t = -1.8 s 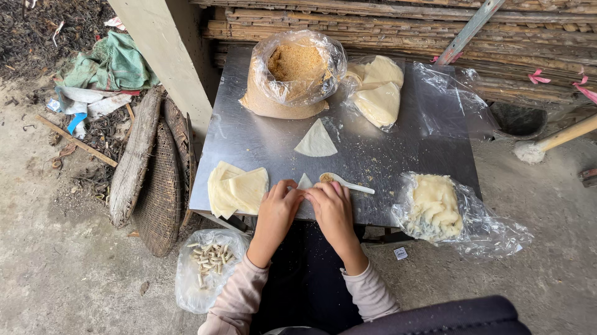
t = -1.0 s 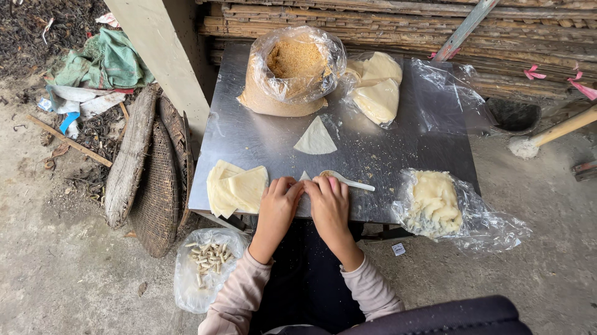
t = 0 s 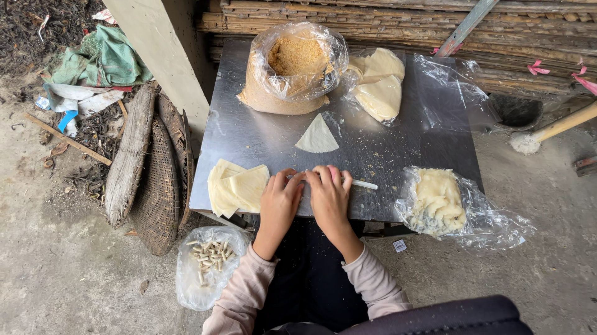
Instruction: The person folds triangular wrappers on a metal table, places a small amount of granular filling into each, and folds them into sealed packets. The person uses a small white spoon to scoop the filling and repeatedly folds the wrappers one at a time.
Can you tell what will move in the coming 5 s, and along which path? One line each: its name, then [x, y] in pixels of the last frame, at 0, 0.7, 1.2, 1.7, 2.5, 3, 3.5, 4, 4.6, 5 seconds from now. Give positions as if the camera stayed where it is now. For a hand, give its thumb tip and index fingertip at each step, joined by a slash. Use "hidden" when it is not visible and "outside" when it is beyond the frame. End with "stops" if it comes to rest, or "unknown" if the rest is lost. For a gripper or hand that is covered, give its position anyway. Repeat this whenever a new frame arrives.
small white spoon: [357, 183] [334, 189] [333, 189] [335, 191] [364, 196] [371, 196] [375, 200] [369, 201] [335, 213] [337, 208]
rolled filled wrapper: [298, 177] [308, 173] [200, 263] hidden hidden hidden hidden hidden hidden hidden
triangular wrapper for a filled roll: [317, 137] [317, 137] [317, 137] [317, 137] [319, 136] [329, 136] [321, 133] [325, 200] [323, 205] [322, 205]
left hand: [301, 187]/[301, 174] [304, 176]/[301, 165] [200, 268]/[199, 253] [256, 243]/[260, 237] [304, 148]/[309, 144] [322, 136]/[320, 131] [314, 140]/[315, 139] [323, 220]/[324, 208] [312, 228]/[313, 221] [311, 227]/[314, 218]
right hand: [311, 183]/[308, 173] [342, 182]/[344, 169] [364, 193]/[366, 184] [356, 193]/[359, 191] [376, 203]/[378, 202] [385, 205]/[386, 202] [390, 207]/[390, 206] [386, 208]/[386, 208] [354, 224]/[351, 213] [360, 223]/[360, 214]

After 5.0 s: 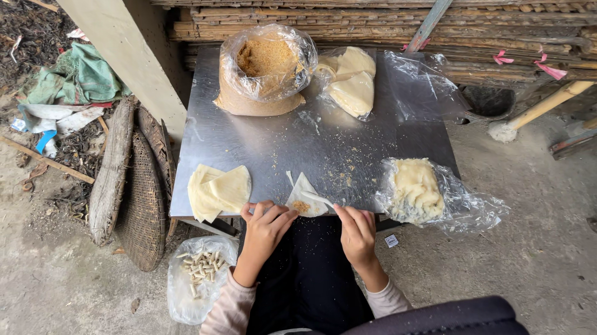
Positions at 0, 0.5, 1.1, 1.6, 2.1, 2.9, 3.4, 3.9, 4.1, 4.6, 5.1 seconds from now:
small white spoon: [315, 198] [336, 177] [341, 176] [341, 176] [341, 176] [341, 176] [341, 176] [341, 176] [341, 176] [339, 172] [328, 173]
triangular wrapper for a filled roll: [304, 199] [307, 199] [301, 194] [302, 189] [305, 188] [305, 187] [305, 180] [305, 178] [299, 181] [308, 173] [250, 243]
left hand: [293, 219]/[294, 211] [302, 223]/[303, 207] [299, 219]/[299, 210] [302, 211]/[301, 202] [300, 209]/[302, 201] [300, 199]/[300, 189] [300, 196]/[300, 185] [300, 189]/[300, 179] [299, 190]/[300, 178] [299, 182]/[303, 164] [246, 250]/[250, 235]
right hand: [340, 212]/[338, 203] [344, 196]/[349, 184] [304, 219]/[308, 203] [304, 206]/[304, 198] [306, 204]/[307, 195] [307, 198]/[303, 189] [307, 195]/[304, 185] [306, 190]/[305, 179] [307, 187]/[303, 178] [322, 179]/[328, 160] [321, 197]/[324, 179]

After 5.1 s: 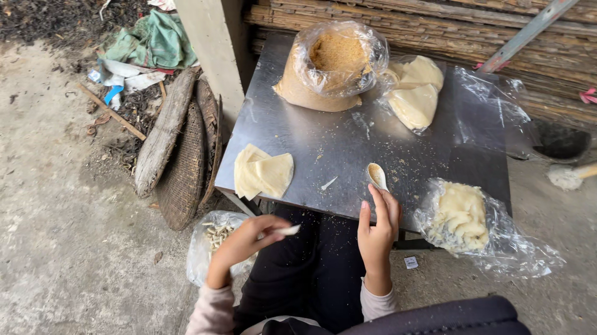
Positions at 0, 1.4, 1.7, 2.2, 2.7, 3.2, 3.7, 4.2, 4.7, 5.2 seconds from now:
small white spoon: [378, 180] [375, 168] [406, 167] [421, 167] stops
thin triangular wrapper: hidden [311, 191] [311, 184] [308, 178] [339, 158] [333, 169] [333, 168] [343, 183] [343, 189] [342, 192]
small stack of triangular wrappers: hidden [305, 198] [310, 196] [304, 199] [297, 191] [281, 173] [285, 171] [289, 168] stops
left hand: [279, 237]/[285, 224] [302, 197]/[300, 185] [303, 187]/[298, 177] [297, 189]/[293, 171] [287, 184]/[284, 161] [322, 183]/[323, 177] [323, 176]/[322, 171] [340, 188]/[338, 176] [339, 190]/[340, 176] [336, 193]/[336, 181]
right hand: [365, 202]/[372, 186] [345, 189]/[351, 169] [403, 180]/[411, 169] [330, 173]/[327, 173] [341, 157]/[340, 156] [337, 186]/[338, 182] [336, 177]/[336, 175] [343, 175]/[337, 178] [346, 181]/[340, 184] [340, 185]/[334, 190]

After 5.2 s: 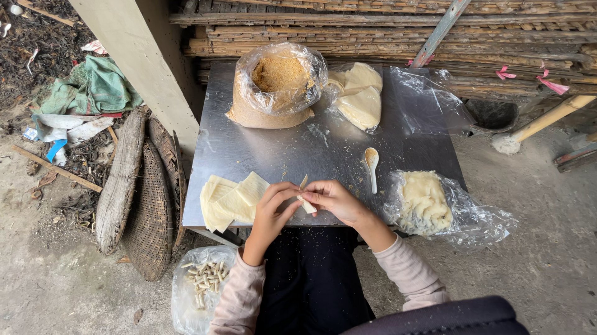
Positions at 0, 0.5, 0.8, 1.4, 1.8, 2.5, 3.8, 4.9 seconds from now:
thin triangular wrapper: hidden [307, 199] [338, 176] [314, 144] stops
thin triangular wrapper: hidden hidden hidden hidden hidden [286, 181] [320, 143] [313, 157]
thin triangular wrapper: [306, 202] [303, 200] [293, 212] [292, 199] [292, 199] [282, 197] stops
left hand: [302, 203]/[299, 192] [301, 206]/[295, 201] [289, 204]/[284, 203] [289, 197]/[287, 192] [290, 198]/[288, 192] [282, 193]/[276, 179] [276, 192]/[281, 188] [284, 195]/[281, 183]
right hand: [305, 194]/[300, 200] [311, 189]/[307, 194] [343, 159]/[339, 162] [324, 159]/[324, 155] [321, 173]/[319, 147] [284, 201]/[288, 195] [337, 143]/[333, 141] [285, 200]/[285, 192]

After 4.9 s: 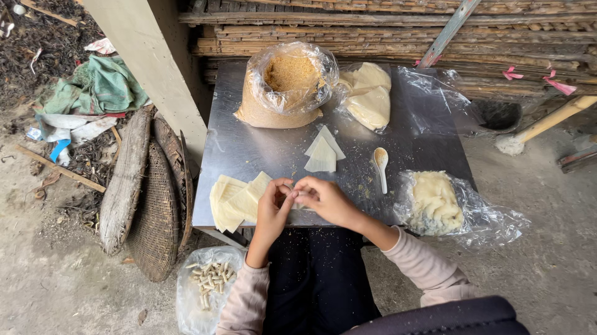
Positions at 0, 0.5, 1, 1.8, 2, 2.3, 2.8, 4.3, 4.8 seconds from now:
thin triangular wrapper: [295, 192] [331, 177] [313, 186] [322, 188] [322, 188] [321, 184] [328, 180] [328, 170] [321, 176]
thin triangular wrapper: [292, 199] [284, 200] [295, 197] [298, 183] [298, 183] [298, 182] [304, 191] stops
left hand: [294, 195]/[291, 183] [278, 189]/[282, 185] [286, 189]/[288, 183] [318, 202]/[315, 196] [318, 201]/[313, 196] [315, 196]/[312, 193] [311, 195]/[306, 181] [308, 197]/[303, 193] [307, 196]/[302, 193]
right hand: [295, 200]/[295, 192] [343, 164]/[341, 161] [321, 197]/[321, 184] [331, 169]/[341, 166] [327, 175]/[335, 165] [316, 200]/[318, 187] [330, 184]/[325, 167] [321, 176]/[325, 174] [319, 198]/[324, 176]

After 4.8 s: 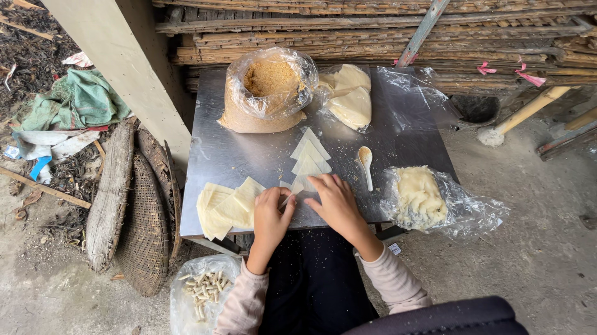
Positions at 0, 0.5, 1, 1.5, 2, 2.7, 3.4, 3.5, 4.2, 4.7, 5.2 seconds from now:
thin triangular wrapper: [289, 190] [315, 173] [316, 191] [311, 196] stops
small stack of triangular wrappers: [247, 193] [247, 193] [275, 191] [267, 202] [306, 227] [311, 221] [311, 225] [311, 225] [289, 222] [292, 230] [260, 232]
thin triangular wrapper: hidden hidden hidden hidden hidden hidden hidden hidden [325, 218] [297, 238] [304, 242]
left hand: [294, 197]/[289, 195] [296, 199]/[292, 192] [278, 207]/[276, 196] [255, 207]/[255, 199] [295, 227]/[294, 209] [304, 231]/[300, 225] [311, 244]/[308, 231] [310, 243]/[308, 230] [264, 230]/[267, 227] [277, 235]/[279, 231] [240, 225]/[242, 221]
right hand: [307, 199]/[310, 177] [323, 168]/[324, 165] [308, 205]/[311, 200] [314, 222]/[317, 204] [313, 225]/[310, 220] [315, 240]/[309, 224] [315, 240]/[314, 234] [315, 241]/[315, 233] [355, 210]/[356, 199] [297, 246]/[300, 226] [319, 236]/[319, 231]

